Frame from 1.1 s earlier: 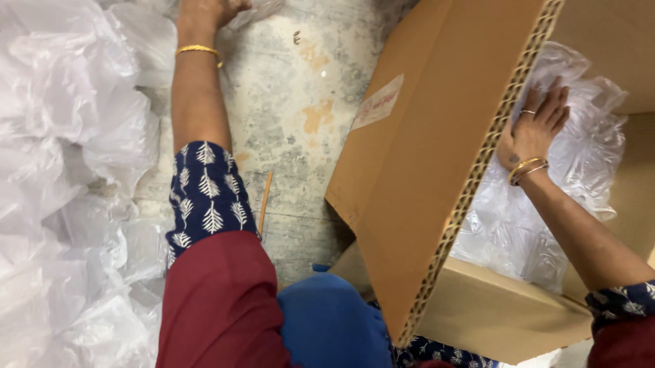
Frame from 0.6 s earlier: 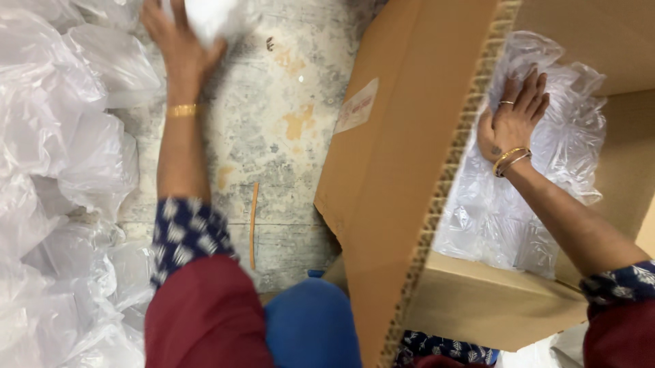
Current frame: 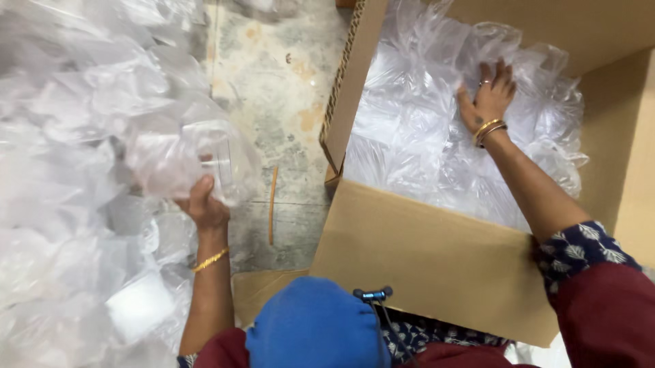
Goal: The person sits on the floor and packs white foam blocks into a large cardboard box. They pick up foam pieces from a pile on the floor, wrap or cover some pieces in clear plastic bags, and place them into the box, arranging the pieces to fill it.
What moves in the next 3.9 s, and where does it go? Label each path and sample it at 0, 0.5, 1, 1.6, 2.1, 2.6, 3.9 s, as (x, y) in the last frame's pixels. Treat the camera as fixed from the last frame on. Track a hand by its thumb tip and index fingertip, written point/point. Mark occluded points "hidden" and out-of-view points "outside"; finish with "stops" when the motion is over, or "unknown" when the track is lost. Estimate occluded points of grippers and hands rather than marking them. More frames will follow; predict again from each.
white foam block in clear bag: (164, 155) (406, 137) (389, 129) (383, 124) (382, 151) hidden hidden
white foam block in clear bag: (220, 155) (480, 207) (559, 89) (548, 90) (551, 99) (545, 81) hidden
white foam block in clear bag: hidden hidden hidden hidden hidden (150, 115) (422, 43)
left hand: (216, 182)/(175, 159) (407, 267)/(385, 182) (402, 168)/(376, 111) (398, 165)/(386, 104) (378, 162)/(386, 147) (188, 108)/(149, 93) (156, 83)/(82, 65)
right hand: (454, 88)/(480, 56) (428, 256)/(523, 165) (543, 97)/(565, 51) (510, 92)/(551, 56) (501, 101)/(537, 62) (510, 111)/(549, 80) (432, 45)/(431, 65)

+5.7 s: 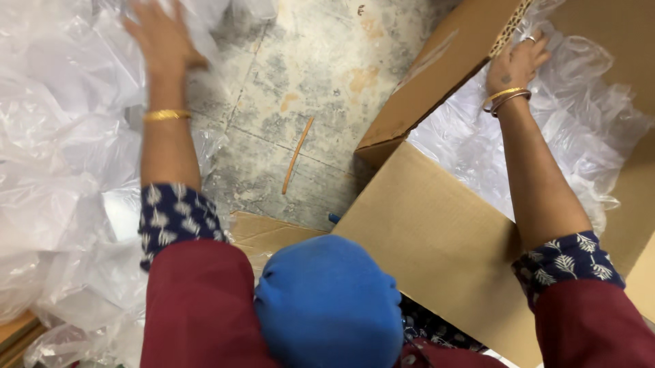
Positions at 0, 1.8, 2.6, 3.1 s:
white foam block in clear bag: (179, 31) (502, 40) hidden hidden
white foam block in clear bag: hidden (246, 31) (490, 121) (493, 158)
left hand: (230, 79)/outside (305, 59)/(209, 2) (221, 139)/(173, 99) (301, 168)/(265, 119)
right hand: (508, 38)/(539, 20) (468, 47)/(481, 16) (487, 133)/(503, 115) (472, 163)/(495, 137)

